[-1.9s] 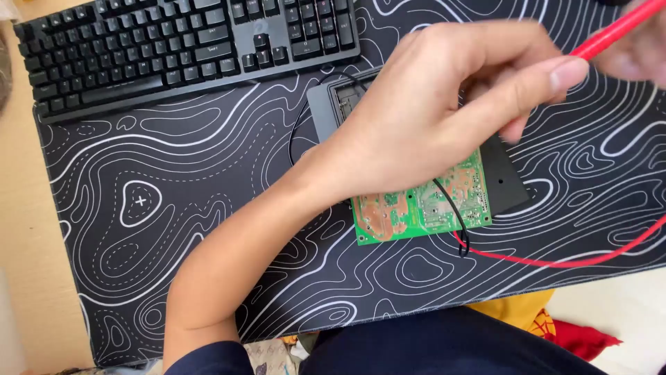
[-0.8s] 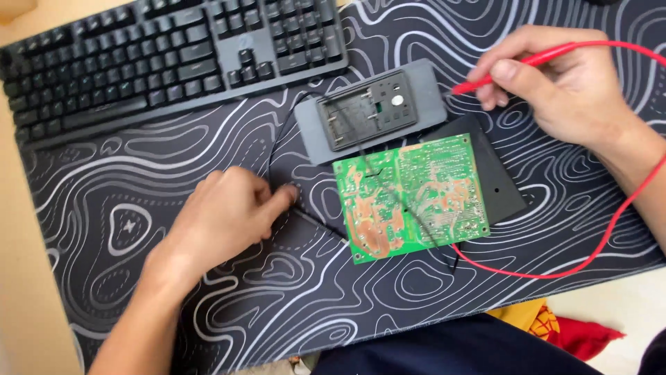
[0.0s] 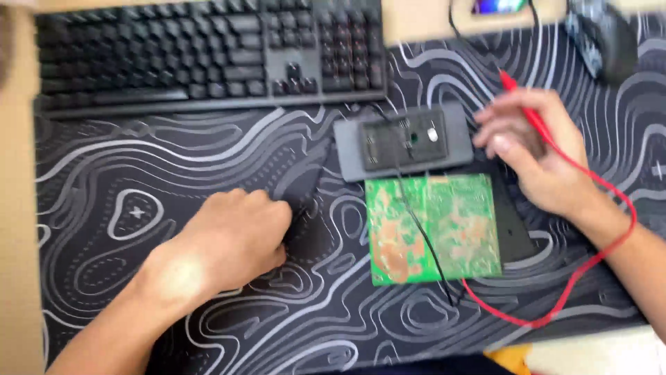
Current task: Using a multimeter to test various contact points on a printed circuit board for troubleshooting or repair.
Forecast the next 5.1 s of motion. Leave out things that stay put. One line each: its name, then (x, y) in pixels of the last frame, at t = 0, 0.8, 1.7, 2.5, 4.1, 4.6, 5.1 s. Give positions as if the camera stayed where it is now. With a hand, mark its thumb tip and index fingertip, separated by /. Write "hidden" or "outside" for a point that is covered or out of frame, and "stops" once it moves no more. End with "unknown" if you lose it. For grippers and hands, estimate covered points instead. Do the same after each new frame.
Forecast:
red multimeter probe: (529, 111) (517, 135) (510, 142) (518, 127) hidden hidden hidden
black multimeter probe: hidden hidden (276, 176) (283, 155) (290, 152) (293, 145) (291, 143)
left hand: (278, 249)/(266, 234) (242, 178)/(239, 177) (302, 168)/(313, 170) (317, 150)/(308, 141) (325, 146)/(316, 142) (326, 141)/(319, 139) (324, 140)/(317, 137)
right hand: (496, 141)/(500, 108) (487, 158)/(487, 131) (477, 206)/(484, 131) (505, 137)/(487, 120) outside unknown

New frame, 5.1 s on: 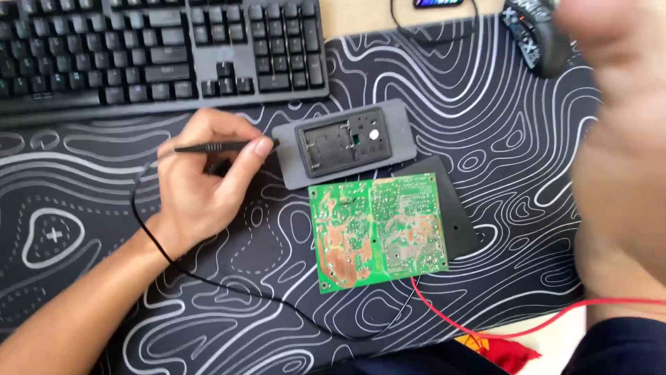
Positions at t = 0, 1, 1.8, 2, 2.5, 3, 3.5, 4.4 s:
red multimeter probe: hidden (467, 154) (485, 146) (465, 151) (466, 133) (459, 157) (489, 143) (455, 163)
black multimeter probe: (224, 146) (262, 187) (281, 192) stops
black battery holder module: (343, 142) (343, 142) (343, 142) (343, 142) (355, 144) (393, 183) (429, 172) (427, 182)
left hand: (263, 139)/(255, 137) (301, 186)/(291, 183) (268, 208)/(278, 114) (259, 116)/(266, 119) (337, 130)/(321, 120) (395, 172)/(400, 151) (373, 248)/(403, 140) (367, 180)/(372, 143)
right hand: (592, 15)/outside (450, 156)/(434, 152) (468, 151)/(454, 142) (458, 160)/(439, 146) (443, 163)/(431, 145) (453, 185)/(426, 156) (475, 183)/(452, 141) (438, 210)/(424, 178)

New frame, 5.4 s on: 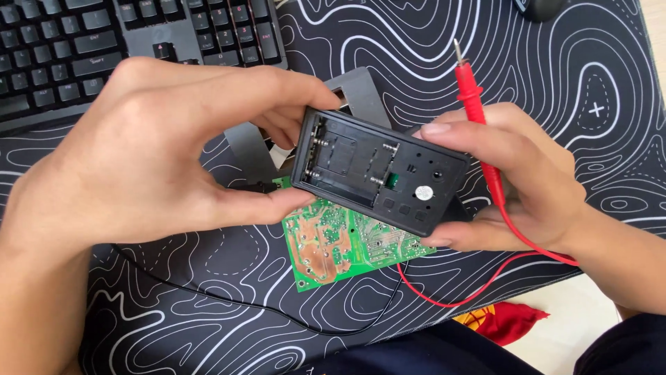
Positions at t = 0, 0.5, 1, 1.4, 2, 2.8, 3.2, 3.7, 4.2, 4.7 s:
red multimeter probe: (480, 130) (450, 106) (403, 79) (409, 97) (415, 110) (422, 105) (420, 102) (421, 99) (395, 138) (312, 266)
black battery holder module: (379, 172) (334, 136) (313, 148) (324, 155) (329, 154) (333, 144) (331, 138) (335, 137) (302, 235) (302, 235)
left hand: (313, 204)/(326, 104) (311, 204)/(313, 112) (287, 232)/(236, 110) (273, 234)/(247, 129) (271, 206)/(261, 107) (270, 194)/(266, 96) (263, 187)/(263, 88) (275, 197)/(263, 97) (281, 153)/(308, 128) (206, 188)/(175, 216)
right hand: (429, 240)/(444, 135) (395, 196)/(407, 82) (368, 196)/(355, 77) (370, 201)/(364, 100) (382, 220)/(379, 108) (380, 212)/(386, 102) (374, 205)/(384, 98) (385, 200)/(388, 96) (358, 219)/(353, 144) (323, 314)/(288, 275)

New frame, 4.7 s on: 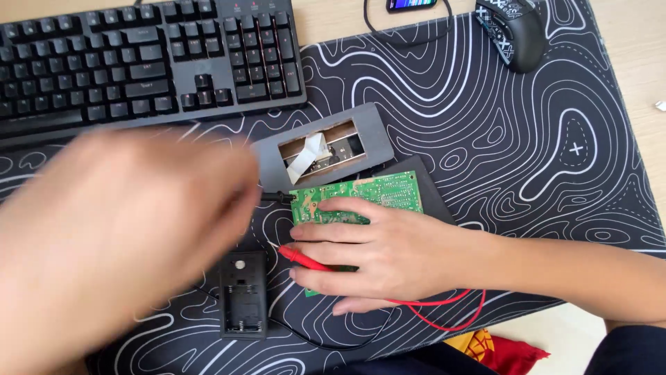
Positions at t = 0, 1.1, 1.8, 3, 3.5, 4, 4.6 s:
red multimeter probe: (321, 268) (456, 78) (453, 104) (467, 110) (473, 121) (440, 126) (434, 148)
black battery holder module: (243, 294) (348, 99) (349, 158) (375, 137) (366, 136) (352, 143) (345, 155)
left hand: (237, 187)/(208, 209) (354, 101)/(355, 39) (352, 164)/(360, 92) (336, 127)/(341, 156) (317, 130)/(348, 128) (315, 137)/(330, 143) (318, 139)/(327, 147)
right hand: (328, 314)/(299, 274) (388, 202)/(410, 68) (387, 207)/(402, 124) (439, 106)/(442, 133) (421, 115)/(429, 143) (413, 131)/(423, 150) (406, 166)/(427, 166)

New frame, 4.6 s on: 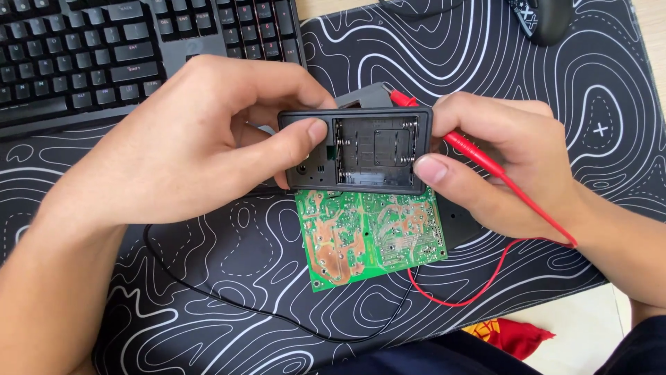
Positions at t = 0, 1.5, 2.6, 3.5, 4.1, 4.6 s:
red multimeter probe: (453, 138) (440, 147) (437, 151) (433, 151) (439, 153) (415, 161)
black battery holder module: (354, 150) (351, 160) (351, 160) (343, 158) (351, 159) (273, 156)
left hand: (323, 132)/(333, 139) (319, 135)/(328, 154) (322, 139)/(331, 140) (318, 133)/(328, 126) (317, 131)/(336, 127) (237, 139)/(282, 128)
right hand: (421, 158)/(443, 158) (416, 170)/(434, 173) (425, 163)/(432, 171) (415, 161)/(422, 170) (425, 169)/(426, 167) (401, 195)/(380, 179)

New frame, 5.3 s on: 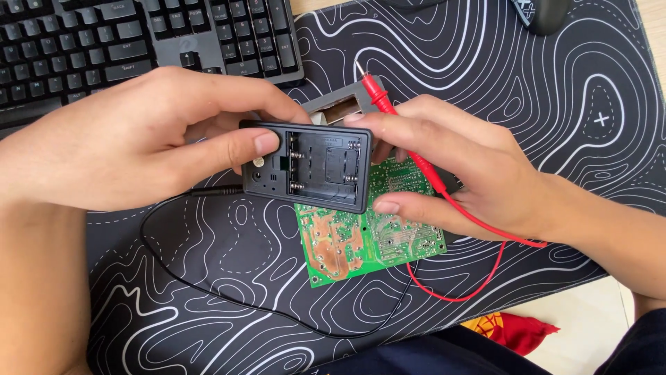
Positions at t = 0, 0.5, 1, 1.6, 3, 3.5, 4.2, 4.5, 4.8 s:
red multimeter probe: (406, 135) (402, 136) (400, 134) (401, 133) (416, 94) (422, 83) (377, 116) (397, 82) (419, 46)
black battery holder module: (306, 166) (310, 168) (311, 165) (313, 166) (336, 129) (355, 109) (350, 93) (337, 85) (334, 79)
left hand: (269, 142)/(310, 137) (275, 148)/(318, 136) (277, 148)/(313, 135) (280, 145)/(311, 150) (305, 129)/(330, 114) (309, 112)/(338, 82) (309, 93)/(330, 74) (324, 141)/(335, 47) (342, 125)/(331, 33)
right hand: (378, 204)/(359, 124) (376, 203)/(357, 127) (379, 196)/(358, 123) (379, 197)/(357, 120) (392, 118)/(373, 80) (396, 98)/(378, 70) (361, 118)/(349, 101) (387, 86)/(372, 65) (430, 43)/(391, 46)

